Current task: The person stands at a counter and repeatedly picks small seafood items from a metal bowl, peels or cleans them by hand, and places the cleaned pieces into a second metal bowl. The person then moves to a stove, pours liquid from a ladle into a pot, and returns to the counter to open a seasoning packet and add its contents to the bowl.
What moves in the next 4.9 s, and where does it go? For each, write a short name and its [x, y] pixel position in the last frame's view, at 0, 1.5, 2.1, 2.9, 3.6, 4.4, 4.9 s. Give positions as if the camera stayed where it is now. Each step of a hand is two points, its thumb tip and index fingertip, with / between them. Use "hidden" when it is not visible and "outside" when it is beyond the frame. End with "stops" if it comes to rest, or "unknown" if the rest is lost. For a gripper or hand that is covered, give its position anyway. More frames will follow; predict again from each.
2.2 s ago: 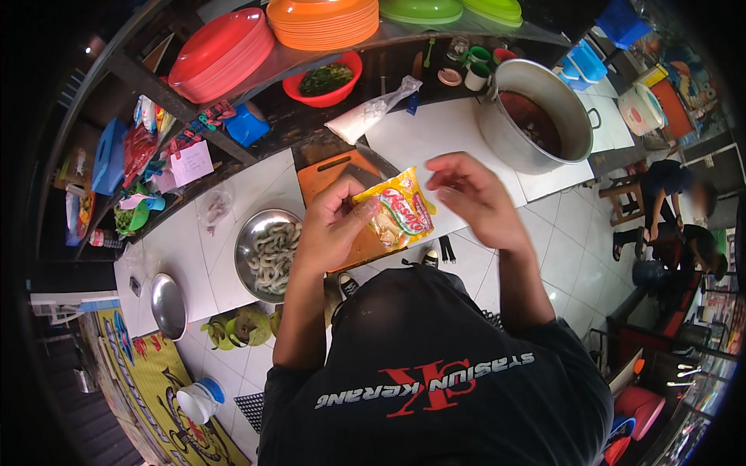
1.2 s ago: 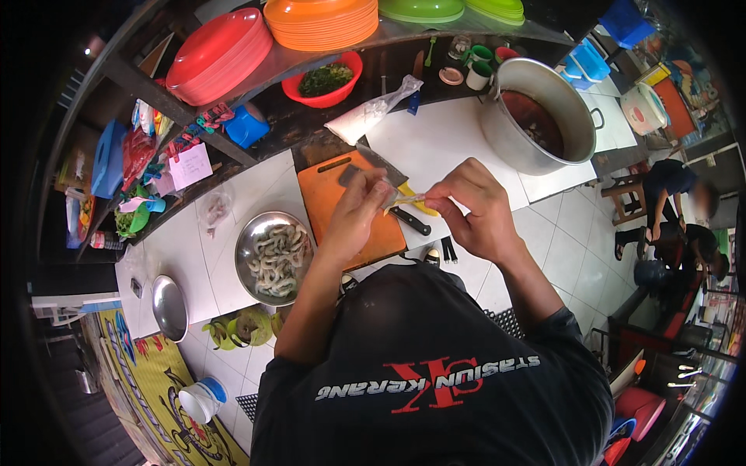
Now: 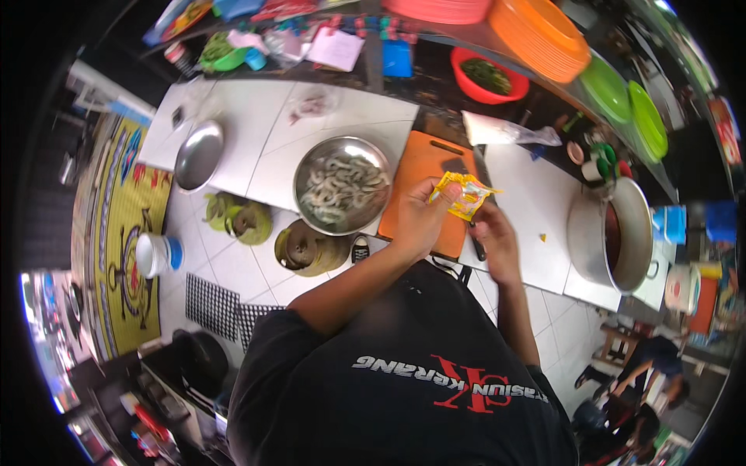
yellow seasoning packet: [464, 195] [354, 139] [377, 150] [365, 159] [400, 148] [361, 164] [374, 168]
metal bowl of shrimp: [343, 185] [343, 185] [352, 180] stops
left hand: [456, 186]/[458, 186] [302, 203]/[291, 196] [325, 212]/[315, 203] [331, 212]/[321, 202] [339, 186]/[333, 176] [275, 186]/[269, 183] [273, 185]/[270, 182]
right hand: [474, 220]/[476, 200] [350, 145]/[358, 142] [375, 153]/[383, 147] [362, 162]/[375, 158] [403, 148]/[397, 140] [360, 166]/[367, 163] [370, 168]/[381, 163]

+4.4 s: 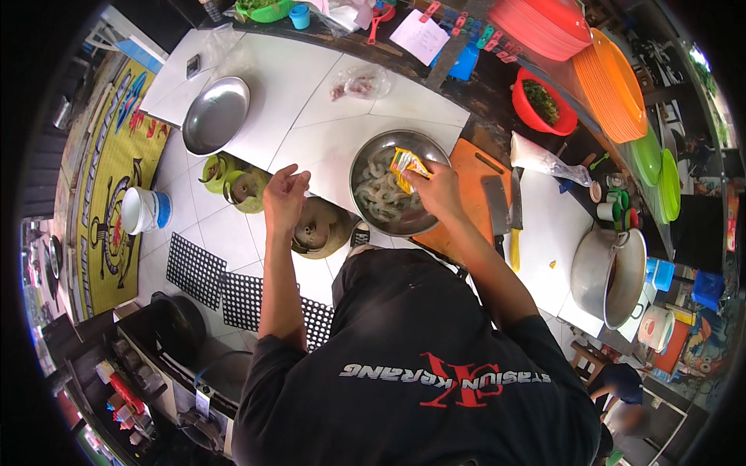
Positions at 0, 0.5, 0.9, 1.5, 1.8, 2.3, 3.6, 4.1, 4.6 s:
yellow seasoning packet: [408, 169] [420, 175] [462, 191] [439, 168] [422, 183] [455, 186] hidden hidden hidden
left hand: [309, 174]/[299, 167] [304, 170]/[297, 164] [303, 161]/[298, 157] [300, 162]/[297, 156] [295, 167]/[293, 160] [350, 173]/[350, 162] [473, 311]/[484, 300] [470, 323]/[469, 315] [562, 434]/[564, 433]
right hand: [408, 172]/[413, 168] [418, 176]/[427, 172] [457, 190]/[458, 189] [432, 172]/[436, 171] [422, 184]/[429, 182] [455, 184]/[452, 175] outside [437, 419]/[433, 417] [442, 435]/[439, 433]

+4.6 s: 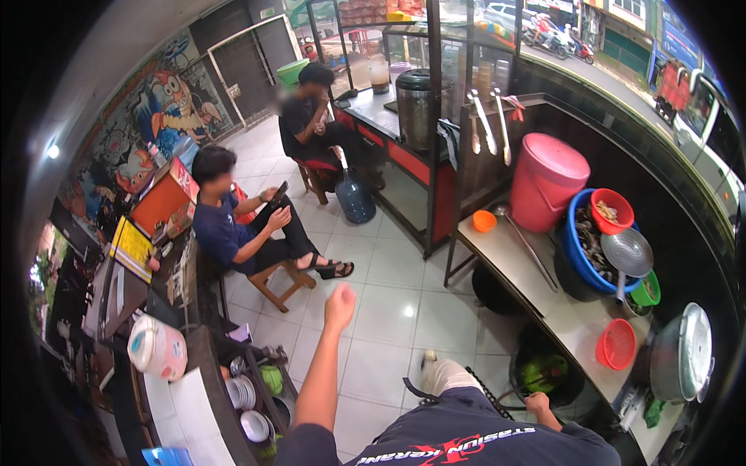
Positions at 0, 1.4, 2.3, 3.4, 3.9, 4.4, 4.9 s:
wrapped stack of colorful plastic trays: hidden [488, 27] [483, 12] [485, 13] [472, 17] [458, 21] [458, 21]
flat orange glove box: hidden hidden [498, 38] [477, 24] [447, 20] [400, 42] [419, 61]
left hand: [357, 298]/[352, 290] [468, 18]/[472, 14] outside [464, 1]/[464, 1] [434, 17]/[438, 10] [399, 49]/[396, 39] [413, 70]/[411, 57]
right hand: [525, 401]/[526, 403] [455, 12]/[460, 12] [496, 33]/[500, 33] [481, 18]/[484, 18] [456, 25]/[457, 19] [396, 38]/[398, 36] [413, 62]/[415, 61]

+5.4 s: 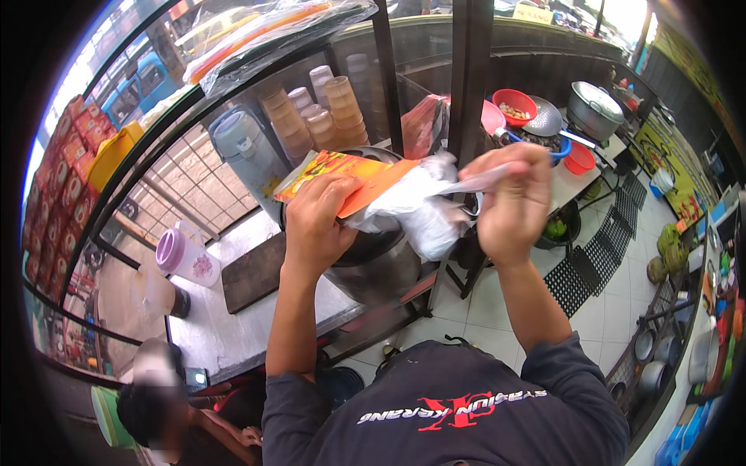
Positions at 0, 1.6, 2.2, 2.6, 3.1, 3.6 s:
flat orange glove box: [340, 183] [338, 198] [338, 198] [338, 198] [347, 188] [320, 182]
bunch of clear plastic gloves: [420, 204] [251, 165] [286, 76] [463, 134] [457, 230] [390, 193]
single clear plastic glove: hidden hidden [186, 205] [233, 186] hidden hidden
left hand: [358, 204]/[355, 182] [218, 183]/[213, 172] [149, 230]/[147, 210] [252, 197]/[229, 183] [390, 206]/[366, 199] [365, 184]/[359, 159]
right hand: [501, 160]/[489, 157] [315, 99]/[351, 55] [305, 41]/[306, 26] [489, 120]/[491, 108] [472, 219]/[474, 214] [384, 209]/[376, 187]

